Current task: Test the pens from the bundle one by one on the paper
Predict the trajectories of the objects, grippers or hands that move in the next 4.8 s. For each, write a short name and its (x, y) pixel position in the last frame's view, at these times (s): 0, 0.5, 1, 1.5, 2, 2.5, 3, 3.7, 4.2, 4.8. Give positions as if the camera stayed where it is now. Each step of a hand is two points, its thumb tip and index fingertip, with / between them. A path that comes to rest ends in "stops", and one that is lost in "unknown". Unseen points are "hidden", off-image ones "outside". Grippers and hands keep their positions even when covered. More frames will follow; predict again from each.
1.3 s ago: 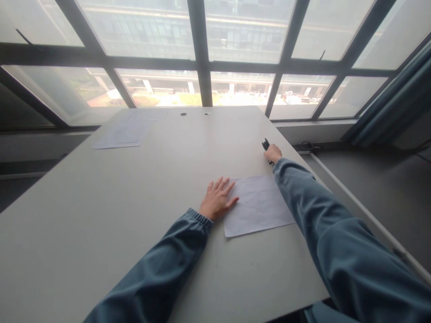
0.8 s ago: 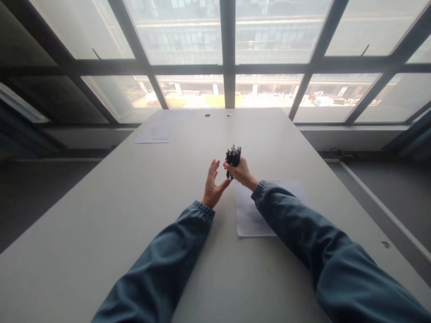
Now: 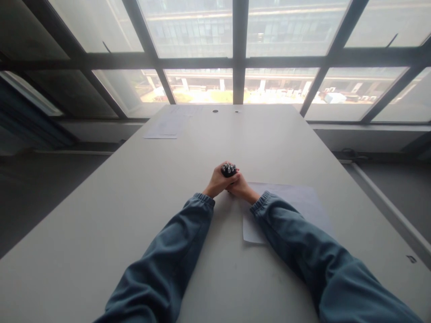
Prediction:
bundle of pens: (229, 171) (229, 174) (212, 167) (184, 168) (182, 175) stops
white sheet of paper: (286, 212) (286, 212) (286, 212) (286, 212) (286, 212) (286, 212) (286, 212) (259, 180) stops
white pen with black grip: hidden hidden hidden hidden hidden hidden hidden (165, 179) (204, 177) (266, 174)
left hand: (242, 175)/(235, 171) (242, 180)/(235, 165) (218, 161)/(217, 163) (186, 174)/(185, 167) (191, 171)/(177, 160) (182, 179)/(176, 169) (168, 179)/(168, 178) (157, 191)/(157, 187) unknown
right hand: (220, 185)/(219, 171) (222, 186)/(221, 174) (218, 186)/(218, 170) (222, 178)/(220, 176) (222, 175)/(220, 179) (221, 177)/(219, 180) (252, 208)/(249, 197) (242, 186)/(240, 178) (250, 197)/(245, 193) (258, 185)/(254, 184)

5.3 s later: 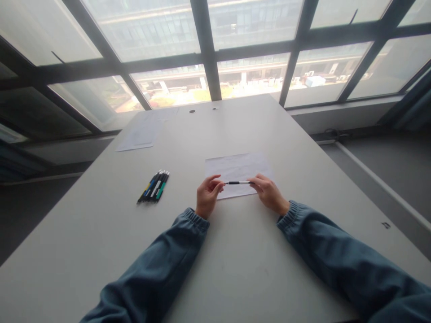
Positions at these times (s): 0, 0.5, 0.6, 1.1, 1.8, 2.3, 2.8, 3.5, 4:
right hand: (250, 184)/(245, 183) (250, 182)/(243, 178) (249, 183)/(243, 179) (255, 176)/(254, 171) (256, 175)/(257, 174) stops

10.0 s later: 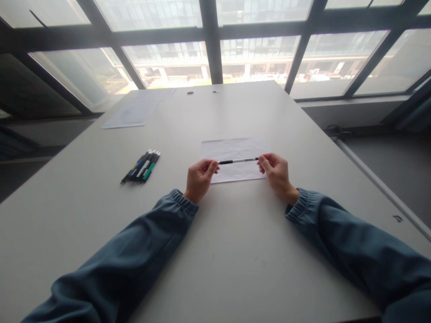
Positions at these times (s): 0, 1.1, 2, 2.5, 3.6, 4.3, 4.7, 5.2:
right hand: (259, 156)/(259, 161) (259, 155)/(259, 163) (259, 156)/(259, 163) (259, 156)/(260, 165) (260, 156)/(261, 168) (260, 155)/(262, 169) (260, 155)/(264, 171) (261, 155)/(266, 172)

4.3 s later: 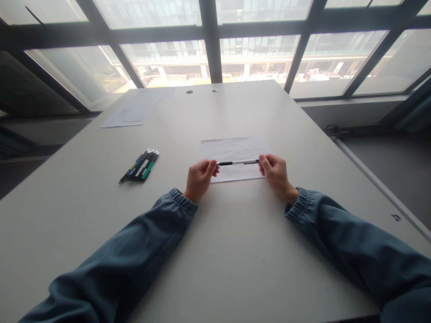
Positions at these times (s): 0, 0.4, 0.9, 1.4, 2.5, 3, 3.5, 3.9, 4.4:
left hand: (217, 161)/(219, 171) (218, 161)/(219, 172) (219, 162)/(219, 172) (220, 164)/(221, 173) (222, 166)/(221, 162) (221, 167)/(219, 174) (222, 167)/(223, 163) (223, 167)/(221, 164) (222, 166)/(221, 170)
right hand: (259, 154)/(261, 169) (260, 154)/(263, 170) (261, 154)/(265, 172) (262, 154)/(266, 172) (253, 161)/(253, 163) (253, 161)/(254, 166) (254, 160)/(254, 162) stops

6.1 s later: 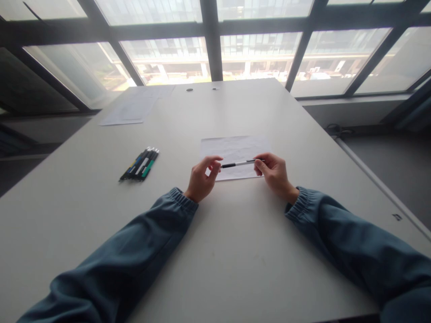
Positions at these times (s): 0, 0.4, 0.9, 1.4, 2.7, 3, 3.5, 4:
white pen with black grip: (241, 163) (242, 162) (242, 161) (242, 163) (246, 162) (261, 153) (267, 149) (256, 155)
left hand: (220, 164)/(221, 161) (217, 165)/(219, 151) (223, 168)/(220, 154) (220, 165)/(221, 156) (226, 167)/(226, 165) (220, 162)/(221, 162) (219, 161)/(221, 161) (225, 167)/(225, 167)
right hand: (254, 160)/(255, 161) (255, 159)/(256, 160) (256, 158)/(257, 159) (255, 160)/(256, 160) (260, 157)/(260, 157) (277, 149)/(276, 150) (281, 148)/(281, 148) (270, 152)/(269, 152)

